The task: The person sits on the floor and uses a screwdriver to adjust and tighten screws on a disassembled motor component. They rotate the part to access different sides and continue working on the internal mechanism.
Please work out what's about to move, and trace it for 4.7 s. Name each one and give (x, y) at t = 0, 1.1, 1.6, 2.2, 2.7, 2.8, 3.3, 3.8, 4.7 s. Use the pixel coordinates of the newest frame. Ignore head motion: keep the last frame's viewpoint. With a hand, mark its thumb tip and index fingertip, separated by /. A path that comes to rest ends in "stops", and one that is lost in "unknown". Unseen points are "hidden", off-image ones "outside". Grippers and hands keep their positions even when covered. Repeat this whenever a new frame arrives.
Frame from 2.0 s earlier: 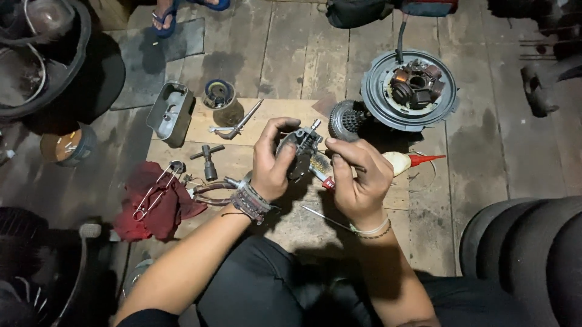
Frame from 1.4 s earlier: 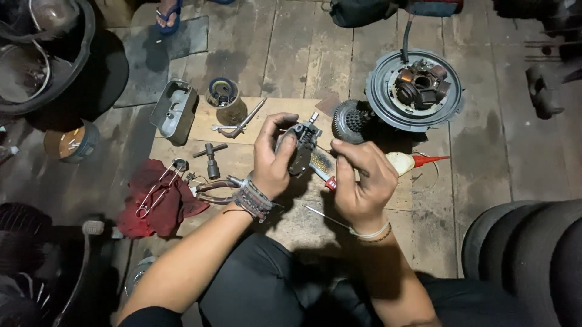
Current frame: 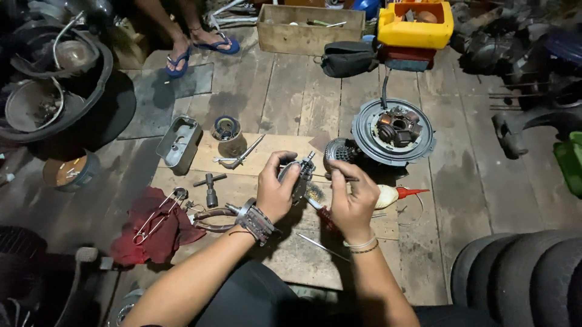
thin metal screwdriver rod: (338, 178) (351, 172) (348, 174) (348, 173) (351, 173) (352, 175) (360, 193) (352, 182) (352, 176)
left hand: (296, 164)/(295, 155) (275, 165)/(296, 149) (278, 172)/(293, 152) (281, 171)/(295, 152) (263, 164)/(295, 152) (251, 159)/(294, 153) (250, 158)/(308, 157) (254, 177)/(295, 156) (267, 183)/(291, 154)
right hand: (337, 168)/(329, 162) (368, 163)/(364, 158) (367, 164)/(362, 159) (367, 164)/(362, 158) (375, 166)/(370, 159) (377, 169)/(372, 163) (380, 195)/(376, 185) (371, 177)/(364, 169) (376, 170)/(370, 161)

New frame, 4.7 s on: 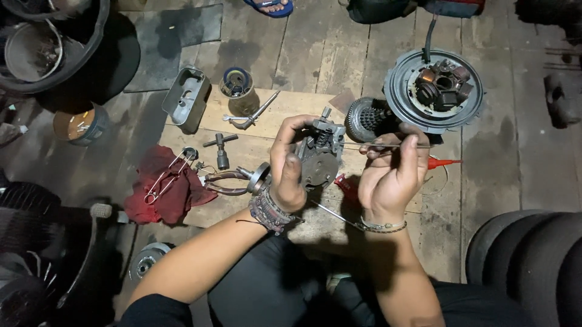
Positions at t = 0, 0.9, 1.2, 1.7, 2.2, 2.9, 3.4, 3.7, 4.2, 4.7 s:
round gray metal motor component with spring: (321, 156) (322, 154) (321, 152) (321, 152) (319, 151) (309, 146) (310, 144) (312, 145) (318, 147) (319, 151)
thin metal screwdriver rod: (384, 145) (380, 143) (376, 142) (379, 142) (372, 144) (381, 138) (391, 147) (372, 146) (429, 143) (385, 149)
left hand: (286, 154)/(314, 118) (295, 153)/(320, 119) (289, 146)/(316, 118) (292, 149)/(318, 117) (288, 146)/(315, 117) (271, 127)/(306, 112) (258, 119)/(313, 113) (262, 118)/(321, 112) (282, 117)/(329, 118) (274, 115)/(331, 122)
right hand: (415, 139)/(408, 128) (406, 134)/(398, 126) (398, 134)/(390, 125) (406, 135)/(398, 126) (393, 137)/(384, 128) (411, 131)/(403, 126) (423, 140)/(414, 132) (394, 137)/(385, 130) (455, 137)/(447, 129) (408, 140)/(398, 132)

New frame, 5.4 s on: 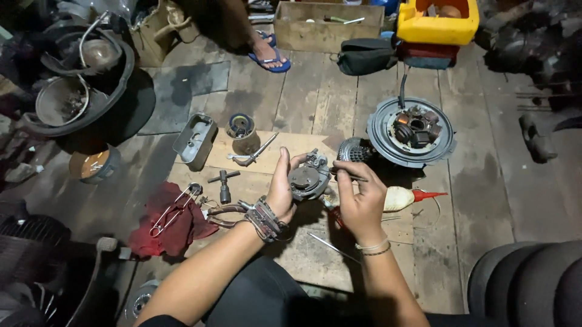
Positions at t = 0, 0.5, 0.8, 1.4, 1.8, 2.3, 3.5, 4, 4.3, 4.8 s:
thin metal screwdriver rod: (346, 176) (343, 175) (357, 170) (364, 175) (357, 181) (353, 179) (371, 181) (360, 189) (401, 195) (384, 186)
left hand: (283, 147)/(314, 155) (280, 149)/(292, 144) (289, 154)/(294, 144) (284, 162)/(294, 145) (288, 161)/(301, 145) (286, 168)/(302, 146) (255, 160)/(302, 150) (272, 163)/(311, 154) (277, 161)/(308, 153) (278, 158)/(313, 155)
right hand: (343, 168)/(335, 165) (345, 168)/(338, 163) (358, 166)/(352, 158) (366, 169)/(361, 161) (365, 174)/(359, 167) (363, 175)/(359, 170) (390, 176)/(386, 168) (369, 182)/(363, 175) (399, 180)/(396, 172) (380, 174)/(375, 167)

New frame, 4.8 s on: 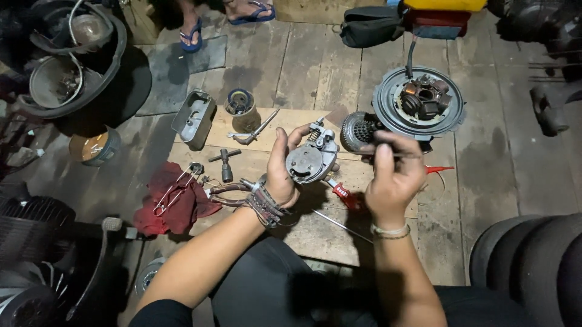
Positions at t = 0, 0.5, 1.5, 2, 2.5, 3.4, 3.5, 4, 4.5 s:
thin metal screwdriver rod: (389, 154) (393, 152) (400, 145) (377, 155) (327, 157) (334, 154) (332, 153) (328, 152) (386, 152)
left hand: (278, 129)/(315, 126) (279, 131)/(311, 126) (281, 128)/(307, 124) (275, 126)/(306, 127) (284, 130)/(289, 118) (299, 138)/(299, 123) (302, 138)/(299, 123) (301, 131)/(298, 126) (313, 132)/(301, 123)
right hand: (385, 142)/(381, 135) (399, 136)/(391, 130) (403, 134)/(398, 129) (376, 144)/(368, 137) (326, 160)/(318, 152) (335, 171)/(331, 161) (334, 171)/(331, 163) (334, 158)/(326, 150) (391, 146)/(392, 131)

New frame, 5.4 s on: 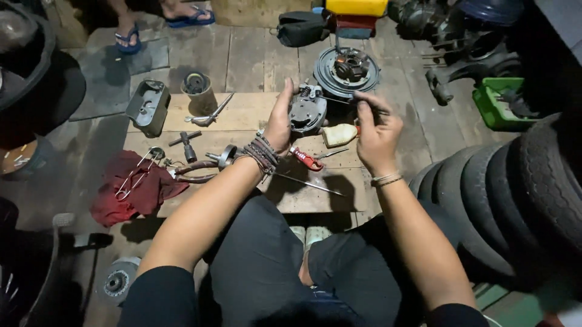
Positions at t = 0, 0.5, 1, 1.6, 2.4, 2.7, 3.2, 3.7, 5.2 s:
round gray metal motor component with spring: (306, 109) (296, 111) (274, 98) (263, 105) (268, 110) (267, 102) (273, 101) (273, 101) (263, 106)
thin metal screwdriver rod: (356, 105) (361, 99) (311, 76) (344, 80) (288, 91) (283, 92) (288, 93) (287, 92) (308, 102)
left hand: (287, 79)/(312, 90) (263, 77)/(300, 93) (236, 73)/(273, 83) (235, 82)/(262, 94) (238, 86)/(258, 93) (243, 86)/(247, 82) (250, 86)/(255, 81) (252, 84)/(258, 79) (241, 82)/(261, 87)
right hand: (363, 102)/(356, 95) (376, 88)/(369, 79) (314, 67)/(306, 61) (343, 73)/(336, 64) (291, 95)/(285, 90) (287, 97)/(279, 92) (293, 101)/(284, 98) (295, 97)/(291, 91) (309, 98)/(301, 86)

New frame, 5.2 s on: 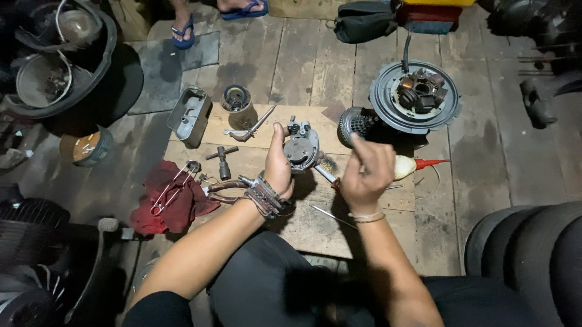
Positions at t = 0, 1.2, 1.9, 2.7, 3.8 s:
thin metal screwdriver rod: (356, 158) (365, 151) (368, 148) (355, 160) (382, 149)
left hand: (278, 121)/(301, 123) (277, 121)/(306, 132) (281, 122)/(313, 133) (269, 123)/(302, 131) (275, 123)/(309, 130)
right hand: (358, 151)/(350, 138) (370, 141)/(363, 133) (378, 138)/(369, 131) (361, 148)/(350, 143) (390, 138)/(380, 132)

